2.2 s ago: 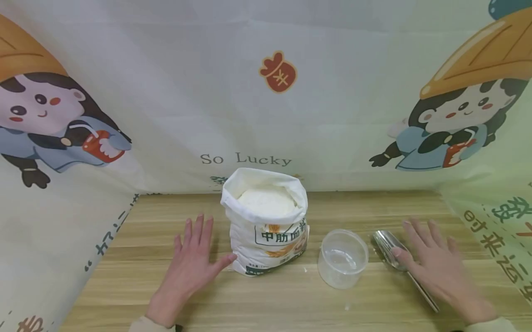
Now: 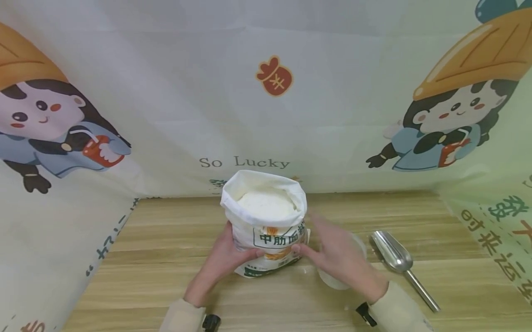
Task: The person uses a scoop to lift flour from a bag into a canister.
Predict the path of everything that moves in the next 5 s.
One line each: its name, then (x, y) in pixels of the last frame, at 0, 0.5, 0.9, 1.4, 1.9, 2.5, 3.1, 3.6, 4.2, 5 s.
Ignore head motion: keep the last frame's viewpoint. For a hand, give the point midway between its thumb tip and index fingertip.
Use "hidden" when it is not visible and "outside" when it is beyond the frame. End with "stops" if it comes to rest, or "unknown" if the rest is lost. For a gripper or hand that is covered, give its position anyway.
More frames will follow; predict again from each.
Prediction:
metal scoop: (401, 261) (401, 261) (401, 261) (401, 261) (403, 254) (400, 256) (399, 256) (380, 227) (335, 190) (298, 194)
right hand: (290, 222) (347, 221) (376, 230) (390, 247) (394, 273) (398, 272) (400, 265) (383, 243) (347, 212) (308, 206)

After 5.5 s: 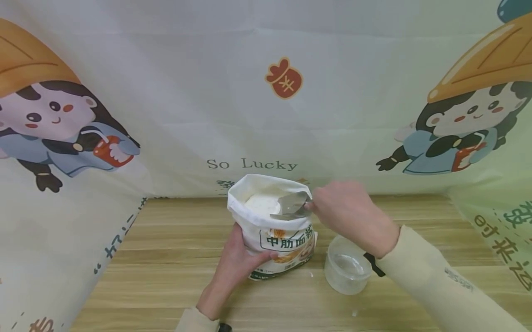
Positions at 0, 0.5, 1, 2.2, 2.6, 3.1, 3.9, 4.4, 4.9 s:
metal scoop: (300, 204) (289, 202) (284, 203) (277, 203) (283, 197) (295, 197) (321, 202) (351, 212) (376, 229)
right hand: (307, 211) (296, 209) (286, 209) (282, 207) (292, 205) (305, 207) (327, 210) (359, 223) (377, 234)

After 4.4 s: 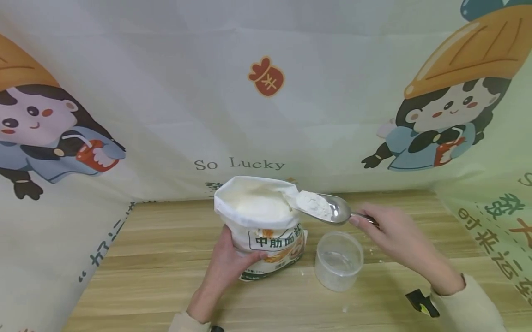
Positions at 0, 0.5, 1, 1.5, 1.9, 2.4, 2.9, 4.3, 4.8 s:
metal scoop: (337, 210) (362, 225) (377, 244) (376, 251) (371, 250) (361, 247) (354, 246) (362, 223) (337, 208)
right hand: (345, 221) (363, 231) (377, 247) (375, 252) (376, 252) (364, 247) (356, 243) (367, 230) (345, 218)

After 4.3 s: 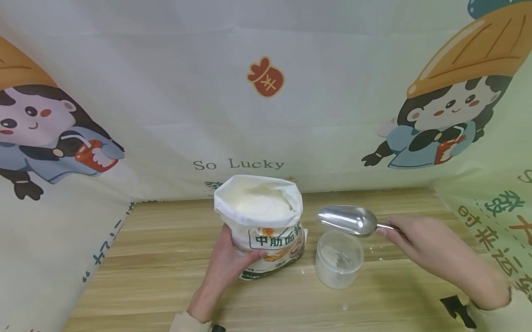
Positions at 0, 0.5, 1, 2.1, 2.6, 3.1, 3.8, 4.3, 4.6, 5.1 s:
metal scoop: (362, 221) (337, 207) (320, 204) (304, 204) (297, 204) (289, 203) (280, 202) (278, 203) (277, 204) (273, 204)
right hand: (367, 229) (345, 216) (328, 210) (310, 210) (304, 210) (296, 211) (285, 209) (278, 211) (277, 211) (271, 210)

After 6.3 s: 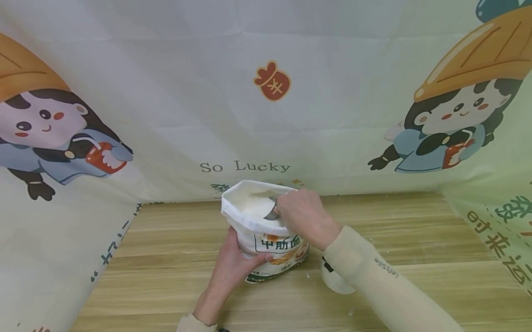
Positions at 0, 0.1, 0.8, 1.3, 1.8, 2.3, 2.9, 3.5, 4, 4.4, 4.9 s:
metal scoop: (274, 209) (273, 209) (285, 205) (290, 206) (291, 205) (295, 200) (307, 200) (325, 207) (341, 217) (358, 227) (376, 243)
right hand: (272, 211) (272, 211) (288, 211) (298, 209) (300, 210) (303, 207) (314, 208) (332, 215) (349, 226) (361, 232) (382, 249)

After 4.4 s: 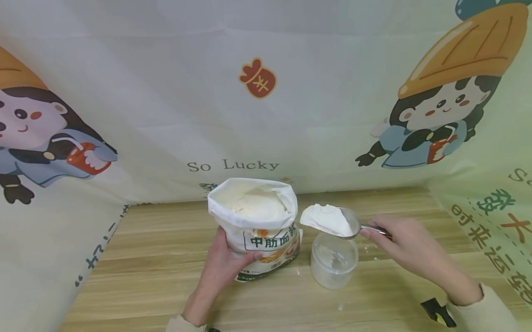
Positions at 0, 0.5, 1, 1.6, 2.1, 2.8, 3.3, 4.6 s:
metal scoop: (346, 223) (364, 239) (368, 246) (365, 248) (364, 246) (357, 244) (356, 241) (369, 236)
right hand: (349, 229) (369, 245) (370, 249) (366, 249) (369, 246) (360, 242) (360, 238) (374, 239)

